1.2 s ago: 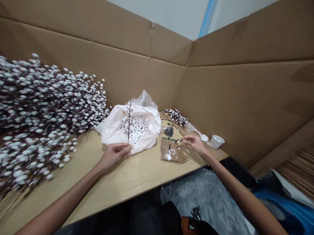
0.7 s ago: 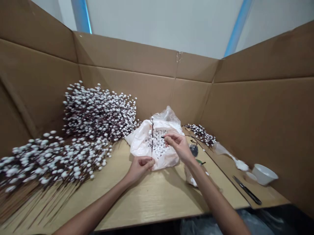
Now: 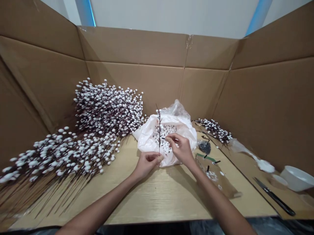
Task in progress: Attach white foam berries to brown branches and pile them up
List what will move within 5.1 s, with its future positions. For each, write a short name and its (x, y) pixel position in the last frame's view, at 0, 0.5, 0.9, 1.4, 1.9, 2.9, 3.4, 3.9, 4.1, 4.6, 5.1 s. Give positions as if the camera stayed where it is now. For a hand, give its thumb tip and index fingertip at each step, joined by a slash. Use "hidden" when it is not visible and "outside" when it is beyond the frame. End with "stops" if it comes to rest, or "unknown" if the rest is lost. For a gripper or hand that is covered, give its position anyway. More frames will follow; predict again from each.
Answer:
brown branch with white foam berries: (159, 131) (160, 131) (160, 131) (160, 130) (160, 129) (161, 129) (169, 76) (160, 126) (159, 131) (164, 131) (165, 131)
small dark glue applicator stick: (165, 138) (165, 137) (164, 139) (165, 137) (167, 137) (176, 132) (203, 132) (189, 132) (176, 131) stops
left hand: (166, 157)/(164, 160) (166, 157)/(164, 158) (165, 157)/(164, 159) (166, 157)/(164, 160) (166, 157)/(164, 161) (166, 155)/(164, 160) (187, 111)/(184, 113) (166, 154)/(163, 160) (162, 159)/(159, 167) (164, 161)/(161, 168) (164, 161)/(161, 168)
right hand: (167, 138)/(165, 140) (169, 138)/(166, 139) (168, 139)/(165, 141) (168, 138)/(167, 139) (168, 136)/(168, 139) (178, 133)/(177, 131) (202, 135)/(202, 132) (189, 134)/(187, 132) (179, 132)/(177, 130) (176, 130)/(177, 131) (177, 130)/(177, 131)

